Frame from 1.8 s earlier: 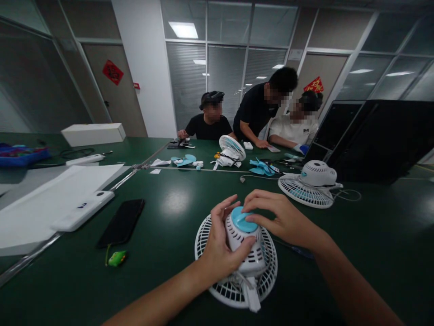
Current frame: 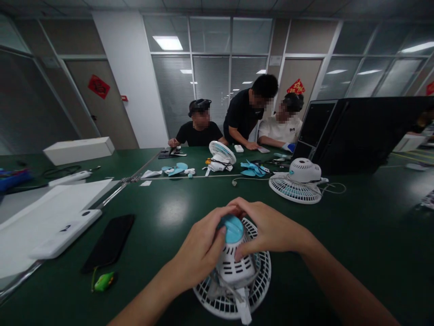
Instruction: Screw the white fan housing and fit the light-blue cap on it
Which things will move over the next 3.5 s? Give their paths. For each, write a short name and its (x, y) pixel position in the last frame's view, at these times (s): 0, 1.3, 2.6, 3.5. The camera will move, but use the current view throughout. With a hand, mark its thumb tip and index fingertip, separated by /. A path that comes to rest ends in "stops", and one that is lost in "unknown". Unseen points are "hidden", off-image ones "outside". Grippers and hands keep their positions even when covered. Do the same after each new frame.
left hand: (226, 228)/(239, 210) (229, 234)/(247, 218) (240, 234)/(239, 215) (238, 237)/(231, 210)
right hand: (233, 258)/(225, 214) (236, 259)/(226, 212) (234, 256)/(223, 202) (233, 259)/(220, 201)

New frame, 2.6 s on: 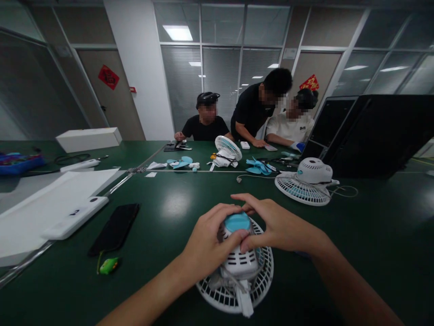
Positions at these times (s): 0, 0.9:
left hand: (246, 232)/(246, 212) (244, 235)/(237, 206)

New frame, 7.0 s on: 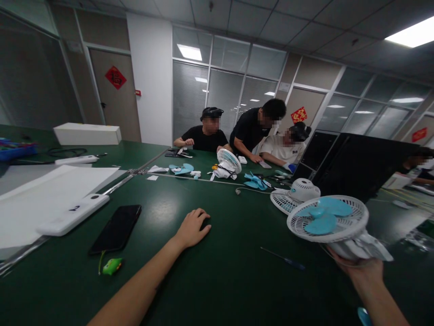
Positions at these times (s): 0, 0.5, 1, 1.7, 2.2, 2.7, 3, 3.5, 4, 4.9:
white desk fan: (336, 229) (312, 243) (224, 285) (220, 284) (220, 284) (220, 284) (224, 288) (221, 294) (220, 296) (218, 299)
left hand: (209, 226)/(211, 219) (210, 226)/(211, 219) (206, 218)/(209, 216) (208, 219)/(210, 218) (208, 219)/(210, 219) (229, 213)/(233, 213) (249, 303)/(250, 256) (252, 317)/(250, 270) (248, 316)/(255, 259) (245, 315)/(254, 257)
right hand: (368, 239)/(350, 228) (333, 216)/(329, 206) (236, 291)/(218, 234) (324, 247)/(327, 241) (334, 260)/(328, 260) (280, 224)/(282, 220) (255, 259)/(247, 271) (248, 271)/(247, 271) (247, 282)/(240, 285) (252, 301)/(244, 292)

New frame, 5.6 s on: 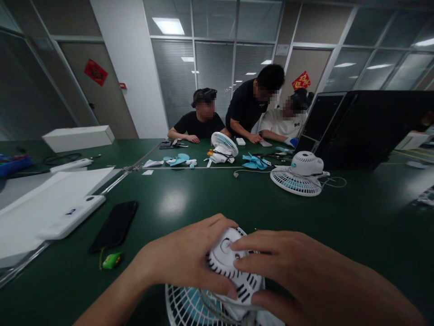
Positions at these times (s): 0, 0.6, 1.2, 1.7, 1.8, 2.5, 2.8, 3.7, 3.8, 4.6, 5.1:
white desk fan: (219, 282) (221, 281) (223, 280) (224, 280) (224, 280) (222, 282) (222, 286) (221, 290) stops
purple-handled screwdriver: (279, 237) (279, 237) (279, 237) (280, 234) (285, 235) (262, 215) (256, 220) (254, 227) (255, 227) (254, 235) (256, 235)
left hand: (238, 306)/(244, 240) (236, 300)/(244, 241) (234, 302)/(243, 234) (235, 301)/(240, 234) (233, 301)/(240, 234) (237, 301)/(240, 237) (236, 298)/(238, 241) (243, 258)/(244, 260) (245, 261)/(246, 261) (240, 259)/(243, 261) (240, 258)/(247, 260)
right hand: (246, 292)/(233, 272) (246, 279)/(236, 264) (267, 247)/(258, 239) (288, 237)/(288, 235) (289, 236)/(291, 241) (270, 205)/(261, 194) (256, 220)/(253, 205) (258, 226)/(253, 200) (253, 228)/(257, 202) (262, 237)/(253, 206) (260, 241)/(253, 212)

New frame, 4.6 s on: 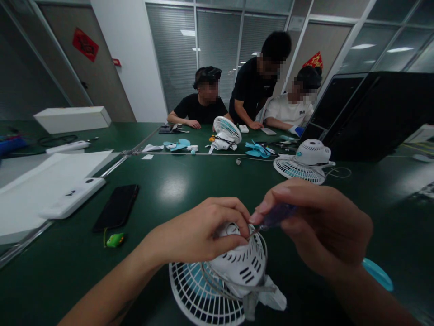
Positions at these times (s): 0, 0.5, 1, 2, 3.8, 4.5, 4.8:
light-blue round cap: (378, 274) (378, 274) (378, 274) hidden hidden hidden (292, 209)
purple-handled screwdriver: (269, 220) (270, 219) (270, 216) (299, 213) (309, 241) stops
left hand: (248, 243)/(251, 245) (247, 242)/(254, 245) (246, 242)/(252, 247) (247, 246)/(249, 249) (248, 245)/(248, 236) (235, 285)/(245, 218) (236, 286)/(245, 219)
right hand: (279, 222)/(278, 187) (277, 227)/(277, 194) (273, 220)/(270, 187) (304, 188)/(318, 195) unknown

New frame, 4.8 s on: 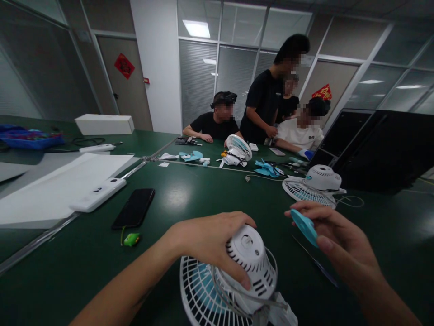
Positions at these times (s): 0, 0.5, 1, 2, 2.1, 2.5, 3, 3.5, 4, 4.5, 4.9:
white desk fan: (233, 278) (233, 278) (232, 276) (235, 279) (234, 280) (235, 276) (233, 269) (234, 270) (231, 264) (234, 267) (234, 268)
light-blue round cap: (304, 227) (266, 234) (250, 241) (255, 248) (255, 248) (252, 245) (254, 249) (250, 248) (254, 255) (247, 247) (252, 252)
left hand: (250, 295)/(258, 234) (249, 295)/(258, 234) (244, 269)/(252, 213) (256, 245)/(258, 238) (254, 244)/(259, 240) (265, 251)/(262, 241) (260, 245)/(277, 247) (271, 275)/(273, 257) (256, 261)/(281, 270) (249, 259)/(263, 245) (246, 245)/(280, 258)
right hand: (311, 233)/(302, 220) (267, 249)/(262, 228) (249, 263)/(242, 238) (249, 279)/(257, 242) (247, 280)/(258, 244) (244, 278)/(259, 245) (257, 275)/(244, 214) (256, 296)/(243, 212) (253, 289)/(244, 210) stops

